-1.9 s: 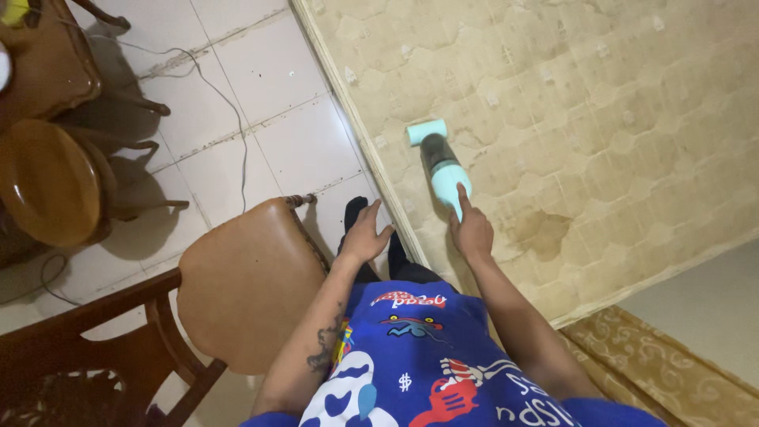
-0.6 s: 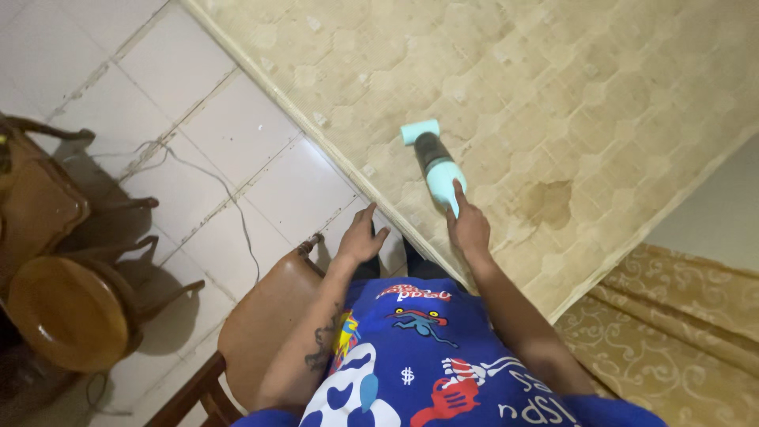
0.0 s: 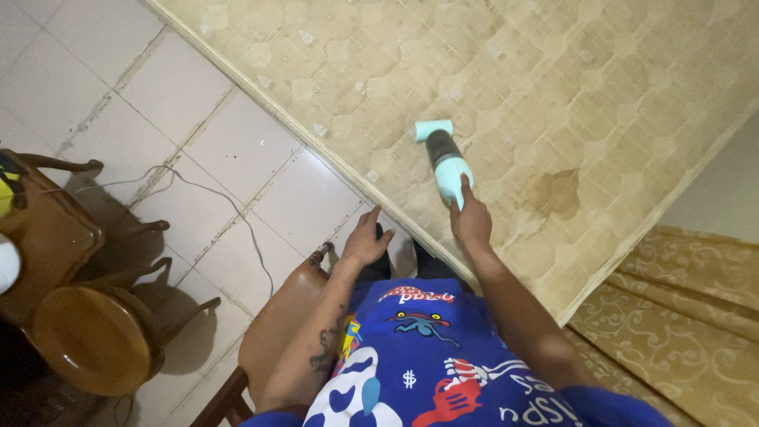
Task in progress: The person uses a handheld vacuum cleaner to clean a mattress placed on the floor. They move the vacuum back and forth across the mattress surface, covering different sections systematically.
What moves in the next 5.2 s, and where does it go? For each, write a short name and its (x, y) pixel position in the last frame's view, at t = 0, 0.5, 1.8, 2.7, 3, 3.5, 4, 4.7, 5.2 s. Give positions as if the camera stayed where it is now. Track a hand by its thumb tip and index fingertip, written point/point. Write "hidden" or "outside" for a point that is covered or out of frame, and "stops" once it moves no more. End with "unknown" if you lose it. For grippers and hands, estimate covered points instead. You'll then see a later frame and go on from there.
mint green handheld vacuum cleaner: (447, 164) (459, 193) (477, 225) (500, 228) (503, 242) (502, 242) (548, 261) (534, 234) (525, 224)
left hand: (392, 232)/(376, 204) (397, 235)/(385, 207) (414, 246)/(404, 218) (455, 275)/(438, 248) (455, 283)/(436, 257) (458, 285)/(438, 260) (471, 284)/(450, 258) (470, 289)/(455, 265) (472, 281)/(457, 256)
right hand: (452, 201)/(465, 172) (463, 238)/(477, 209) (479, 271)/(492, 243) (524, 276)/(520, 244) (535, 284)/(529, 254) (530, 283)/(525, 253) (575, 308)/(578, 276) (547, 282)/(555, 247) (540, 270)/(545, 240)

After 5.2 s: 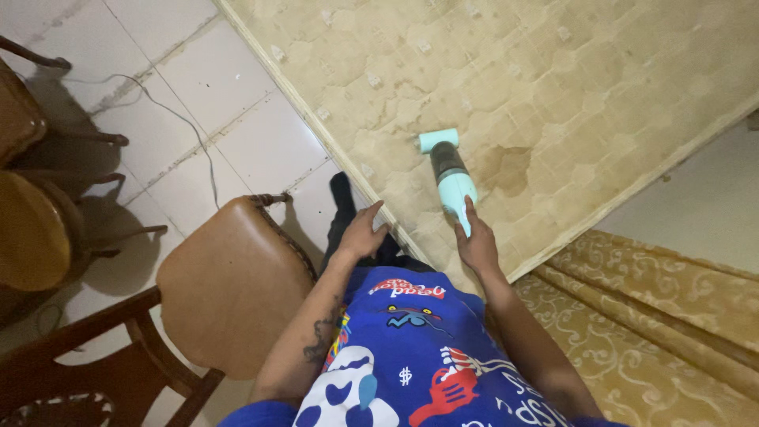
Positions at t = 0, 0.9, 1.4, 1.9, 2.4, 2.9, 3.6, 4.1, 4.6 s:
mint green handheld vacuum cleaner: (451, 176) (446, 90) (451, 118) (458, 93) (462, 133) (464, 140) (453, 123) (431, 115) (434, 127)
left hand: (388, 226)/(379, 200) (378, 170)/(377, 143) (375, 145)/(380, 118) (371, 143)/(380, 117) (386, 141)/(397, 117) (381, 137)/(392, 115) (369, 145)/(374, 119) (364, 158)/(362, 132) (369, 173)/(362, 147)
right hand: (457, 226)/(468, 195) (446, 129)/(465, 104) (444, 165)/(465, 143) (447, 134)/(471, 114) (448, 173)/(473, 160) (447, 178)/(473, 165) (441, 170)/(463, 149) (432, 162)/(446, 135) (444, 180)/(452, 142)

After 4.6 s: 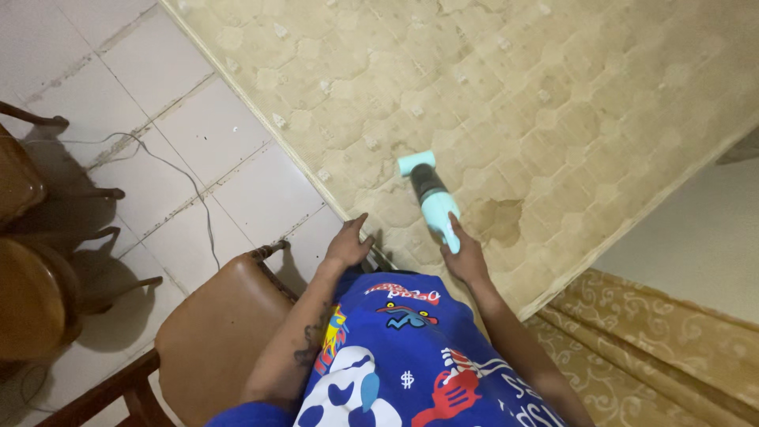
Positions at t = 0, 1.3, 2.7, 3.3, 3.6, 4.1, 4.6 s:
mint green handheld vacuum cleaner: (433, 197) (404, 145) (397, 143) (364, 121) (361, 117) (353, 155) (349, 162)
left hand: (372, 239)/(364, 212) (357, 194)/(352, 168) (333, 174)/(336, 150) (312, 172)/(311, 149) (319, 176)/(318, 153) (306, 189)/(301, 166) (311, 217)/(299, 194)
right hand: (445, 246)/(451, 211) (411, 193)/(421, 157) (393, 194)/(411, 159) (374, 171)/(381, 133) (372, 165)/(381, 127) (370, 206)/(374, 167) (372, 210)/(368, 169)

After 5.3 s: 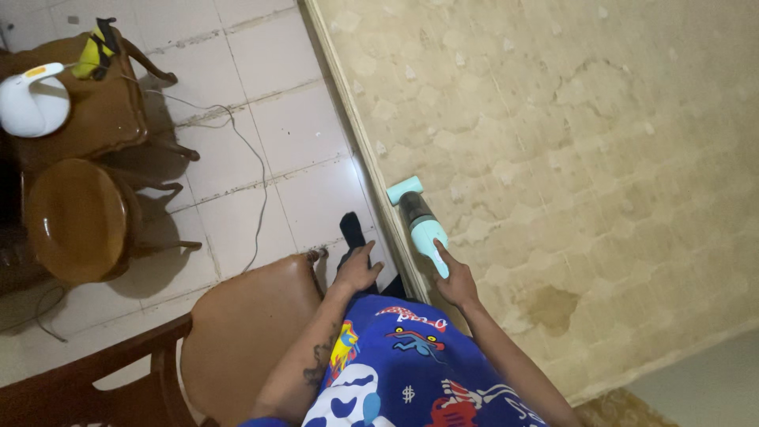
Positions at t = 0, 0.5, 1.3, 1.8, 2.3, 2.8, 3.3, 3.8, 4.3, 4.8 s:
mint green handheld vacuum cleaner: (422, 223) (395, 167) (384, 147) (372, 105) (381, 87) (411, 106) (401, 72) (424, 72) (440, 99) (448, 66)
left hand: (381, 265)/(371, 240) (354, 219)/(345, 197) (326, 192)/(318, 171) (329, 166)/(318, 148) (353, 141)/(338, 125) (359, 143)/(345, 127) (367, 136)/(353, 119) (376, 131)/(364, 112) (385, 130)/(375, 110) (399, 126)/(390, 105)
right hand: (437, 276)/(436, 237) (412, 218)/(409, 180) (395, 196)/(398, 160) (388, 154)/(387, 116) (407, 133)/(399, 93) (437, 154)/(435, 114) (423, 118)/(421, 82) (437, 112)/(444, 80) (453, 142)/(462, 111) (455, 105)/(468, 76)

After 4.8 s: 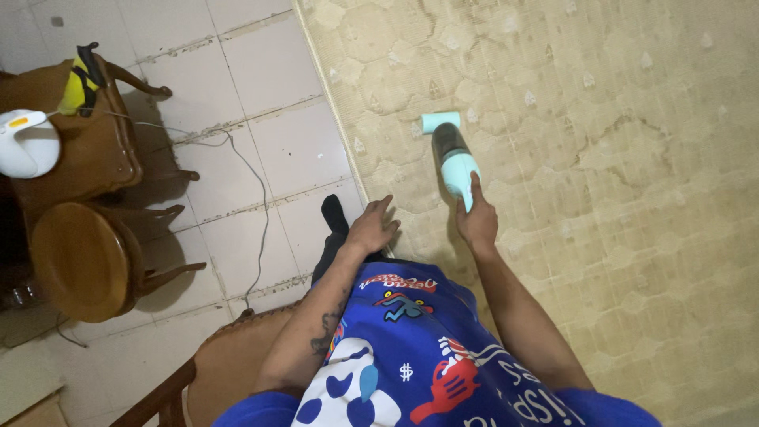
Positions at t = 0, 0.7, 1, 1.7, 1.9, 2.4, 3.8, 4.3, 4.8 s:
mint green handheld vacuum cleaner: (454, 157) (460, 191) (461, 153) (464, 209) (464, 197) (468, 146) (454, 207) (465, 180) (468, 202)
left hand: (397, 224)/(388, 195) (402, 219)/(395, 190) (408, 220)/(400, 190) (403, 223)/(403, 193) (405, 220)/(408, 189) (402, 198)/(407, 169) (397, 170)/(420, 154) (404, 166)/(429, 152) (400, 213)/(444, 230)
right hand: (459, 200)/(476, 170) (458, 236)/(478, 208) (462, 195)/(481, 164) (457, 257)/(479, 230) (455, 242)/(478, 217) (456, 185)/(484, 166) (418, 231)/(450, 235) (427, 208)/(463, 201) (430, 227)/(466, 224)

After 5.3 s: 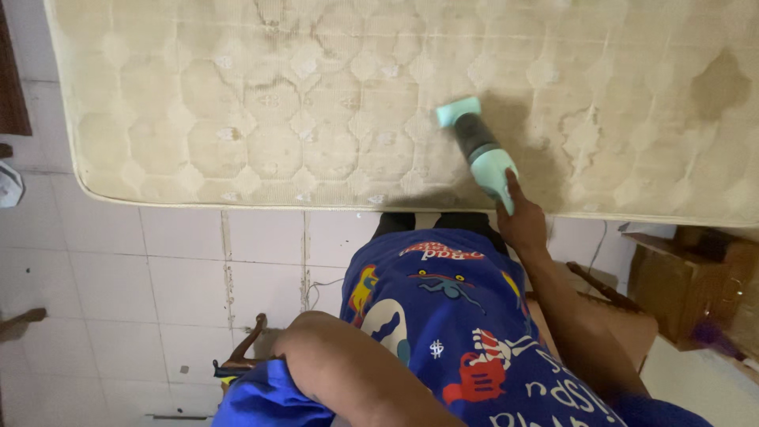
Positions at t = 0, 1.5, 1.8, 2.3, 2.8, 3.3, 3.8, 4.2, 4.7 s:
mint green handheld vacuum cleaner: (482, 152) (459, 151) (469, 160) (472, 157) (489, 141) (489, 173) (548, 173) (508, 172) (520, 170)
left hand: (518, 288)/(552, 239) (405, 186)/(389, 151) (395, 190)/(378, 154) (405, 195)/(390, 158) (417, 195)/(403, 155) (419, 194)/(406, 155) (489, 206)/(476, 183) (523, 180)/(498, 187) (541, 182)/(500, 183)
right hand: (499, 203)/(510, 168) (481, 205)/(485, 165) (493, 212)/(499, 173) (492, 209)/(500, 172) (493, 193)/(512, 158) (510, 222)/(518, 187) (551, 219)/(549, 217) (520, 221)/(516, 214) (535, 220)/(529, 225)

